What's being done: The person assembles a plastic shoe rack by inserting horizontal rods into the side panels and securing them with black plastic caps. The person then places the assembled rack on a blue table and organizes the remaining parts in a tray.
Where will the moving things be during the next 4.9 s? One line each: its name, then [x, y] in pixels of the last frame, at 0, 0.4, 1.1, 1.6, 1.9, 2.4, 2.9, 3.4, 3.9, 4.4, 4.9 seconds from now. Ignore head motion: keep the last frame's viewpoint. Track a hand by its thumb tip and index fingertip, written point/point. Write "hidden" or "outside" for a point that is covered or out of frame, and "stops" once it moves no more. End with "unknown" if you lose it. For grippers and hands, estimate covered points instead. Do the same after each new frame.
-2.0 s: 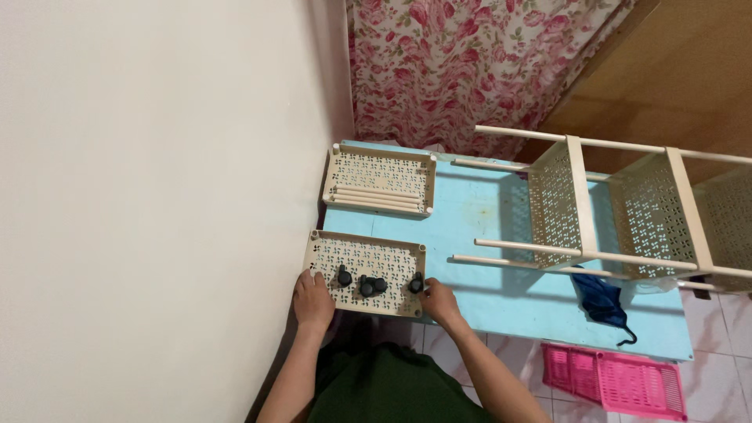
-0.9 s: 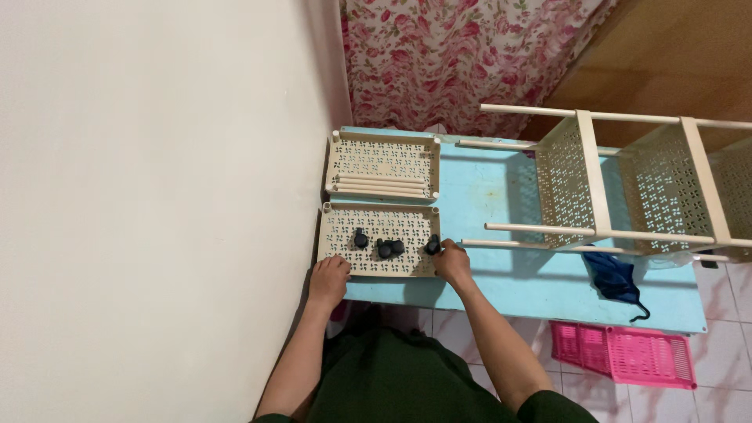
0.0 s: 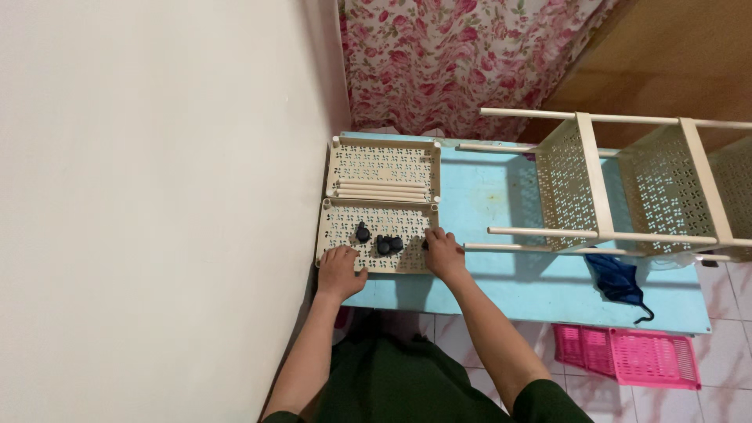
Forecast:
black caster wheel: [427, 243] [415, 233] [392, 180] [390, 160] [390, 166] stops
black caster wheel: [396, 244] [396, 244] [396, 244] [396, 244] [396, 244] [396, 244] [396, 244] [397, 241] [396, 246] [406, 180] [405, 175]
left hand: [364, 269]/[356, 254] [389, 241]/[384, 236] [388, 191]/[392, 190] [384, 168]/[385, 167] [383, 171]/[385, 169] [379, 182]/[379, 178] [382, 222]/[384, 209] [389, 246]/[390, 232] [386, 251]/[390, 244] [397, 186]/[397, 183] [397, 175]/[398, 173]
right hand: [429, 252]/[427, 233] [423, 240]/[417, 229] [394, 200]/[397, 184] [389, 175]/[391, 169] [387, 177]/[389, 171] [394, 191]/[397, 177] [409, 226]/[412, 208] [405, 246]/[400, 227] [397, 252]/[397, 243] [403, 192]/[409, 175] [407, 181]/[405, 169]

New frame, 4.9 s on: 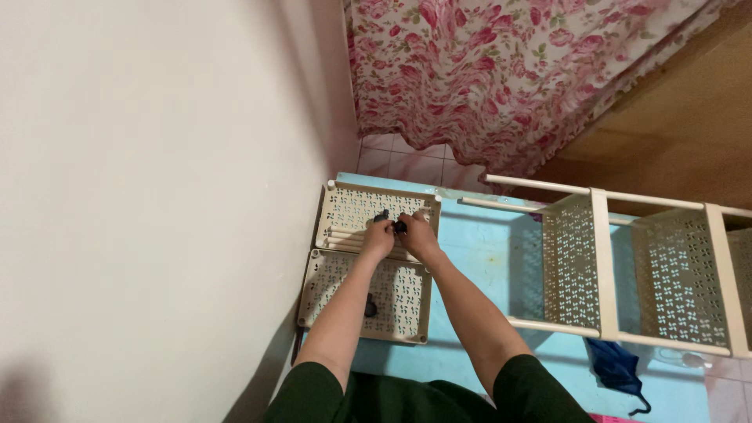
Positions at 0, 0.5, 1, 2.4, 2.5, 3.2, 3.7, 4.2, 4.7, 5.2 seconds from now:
black caster wheel: [370, 308] [370, 308] [370, 308] [401, 286] [401, 286] [413, 238] [417, 224] stops
left hand: [391, 224]/[392, 220] [385, 233]/[386, 230] [367, 252]/[371, 244] [392, 288]/[398, 277] [394, 285]/[400, 275] [407, 241]/[403, 233] [406, 242]/[403, 231] [393, 249]/[390, 235] [352, 287]/[347, 266] [357, 292]/[346, 277]
right hand: [400, 234]/[399, 220] [400, 234]/[398, 218] [397, 232]/[397, 218] [403, 297]/[405, 280] [403, 300]/[402, 281] [411, 247]/[415, 233] [418, 234]/[418, 219] [420, 234]/[418, 218] [389, 255]/[388, 234] [394, 313]/[394, 295]

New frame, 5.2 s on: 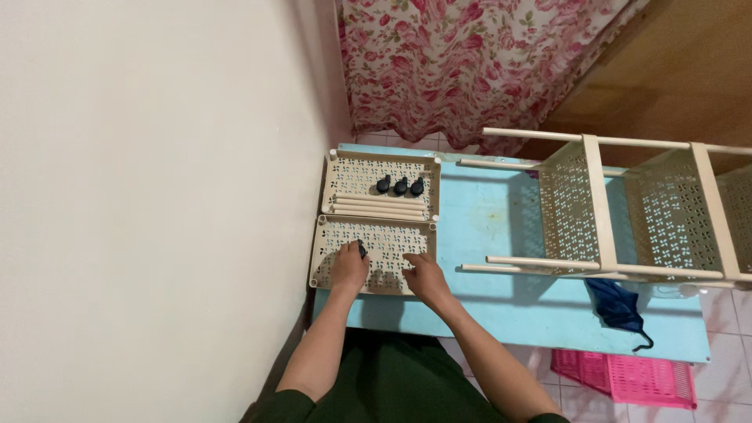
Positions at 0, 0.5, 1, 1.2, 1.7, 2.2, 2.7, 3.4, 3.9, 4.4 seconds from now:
beige perforated tray with corner pegs: [381, 186] [381, 186] [381, 186] [381, 186] [381, 186] [383, 181] [379, 184] [384, 169] [394, 174] [482, 276]
black caster wheel: [383, 184] [383, 184] [383, 184] [383, 184] [383, 184] [383, 184] [383, 184] [386, 171] [393, 176] [474, 268]
black caster wheel: [401, 186] [401, 186] [401, 186] [401, 186] [401, 186] [401, 186] [401, 186] [405, 171] [417, 174] [499, 269]
black caster wheel: [417, 187] [417, 187] [417, 187] [417, 187] [417, 187] [417, 187] [417, 187] [422, 173] [438, 175] [521, 267]
black caster wheel: [362, 249] [399, 231] [388, 225] [368, 194] [367, 186] [371, 185] [371, 185] [370, 171] [375, 177] [437, 271]
left hand: [368, 258]/[356, 245] [389, 235]/[397, 227] [384, 227]/[386, 221] [367, 196]/[363, 192] [365, 184]/[360, 182] [356, 188]/[352, 180] [331, 196]/[323, 189] [328, 180]/[321, 175] [322, 190]/[314, 184] [379, 291]/[372, 271]
right hand: [405, 271]/[404, 256] [401, 246]/[403, 225] [392, 239]/[392, 220] [399, 224]/[401, 206] [421, 214]/[428, 200] [429, 209]/[437, 194] [422, 213]/[436, 206] [434, 199]/[448, 187] [463, 205]/[466, 196] [566, 291]/[563, 275]

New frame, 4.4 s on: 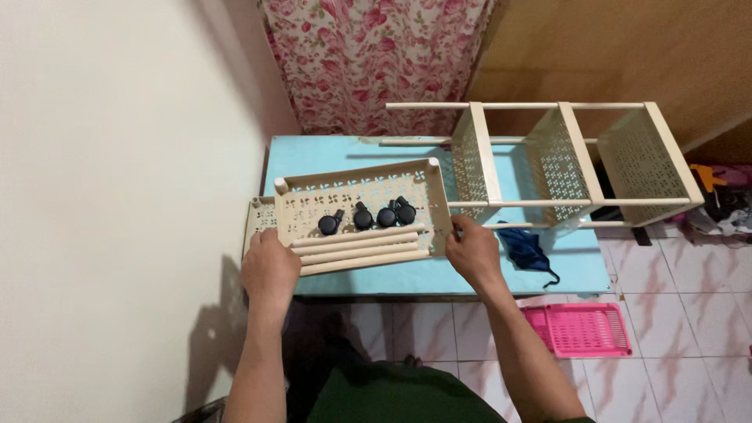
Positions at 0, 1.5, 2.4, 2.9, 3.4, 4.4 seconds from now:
beige perforated shelf tray: [268, 220] [268, 220] [302, 234] [293, 216] [333, 181] [359, 159]
beige perforated tray with corner pegs: [362, 217] [462, 272] stops
black caster wheel: [363, 217] [460, 272] stops
black caster wheel: [387, 216] [476, 274] stops
black caster wheel: [405, 211] [488, 273] stops
black caster wheel: [329, 223] [435, 272] stops
left hand: [280, 248]/[275, 232] [405, 286]/[399, 277] [354, 265]/[357, 258] [338, 243]/[343, 242] [351, 150]/[351, 146] [359, 209]/[364, 207]
right hand: [451, 231]/[450, 218] [519, 287]/[522, 278] [430, 256]/[432, 241] [379, 245]/[380, 231] [340, 229]/[356, 208] [355, 193]/[374, 188]

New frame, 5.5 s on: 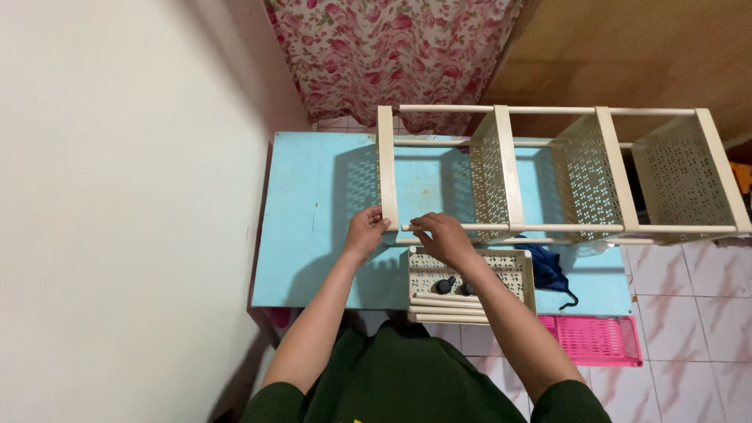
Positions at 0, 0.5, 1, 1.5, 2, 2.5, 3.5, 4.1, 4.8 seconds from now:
beige perforated shelf tray: [385, 172] [392, 171] [395, 171] [393, 171] [396, 173] [397, 171] [396, 179] [394, 186] [389, 182]
left hand: [388, 220]/[388, 209] [392, 218]/[392, 209] [395, 220]/[395, 208] [398, 226]/[391, 206] [400, 224]/[393, 204] [388, 164]/[374, 153] [406, 127]/[385, 107] [379, 125]/[373, 127] [375, 181]/[385, 190]
right hand: [416, 233]/[412, 224] [416, 231]/[413, 223] [415, 231]/[413, 223] [428, 232]/[425, 222] [429, 232]/[426, 223] [445, 164]/[443, 153] [413, 111]/[408, 104] [447, 107]/[446, 85] [490, 161]/[506, 143]

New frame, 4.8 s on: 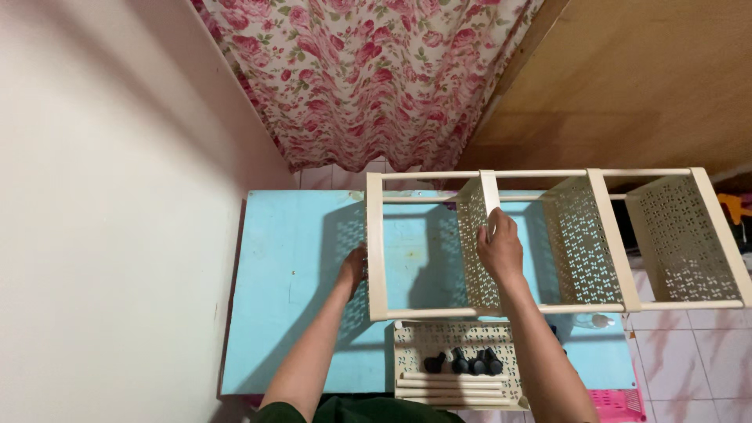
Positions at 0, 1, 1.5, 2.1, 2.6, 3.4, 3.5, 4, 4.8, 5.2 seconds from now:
left hand: [362, 244]/[374, 250] [374, 311]/[369, 293] [388, 314]/[381, 301] [386, 322]/[372, 304] [385, 320]/[376, 307] [372, 325]/[376, 302] [367, 305]/[365, 290] [375, 215]/[355, 202] [385, 191]/[369, 176] [358, 186]/[358, 181]
right hand: [482, 228]/[497, 209] [449, 304]/[453, 282] [434, 314]/[435, 307] [482, 336]/[486, 334] [485, 318]/[503, 311] [491, 323]/[509, 312] [493, 330]/[508, 329] [455, 238]/[454, 225] [395, 177]/[389, 171] [396, 195]/[393, 192]

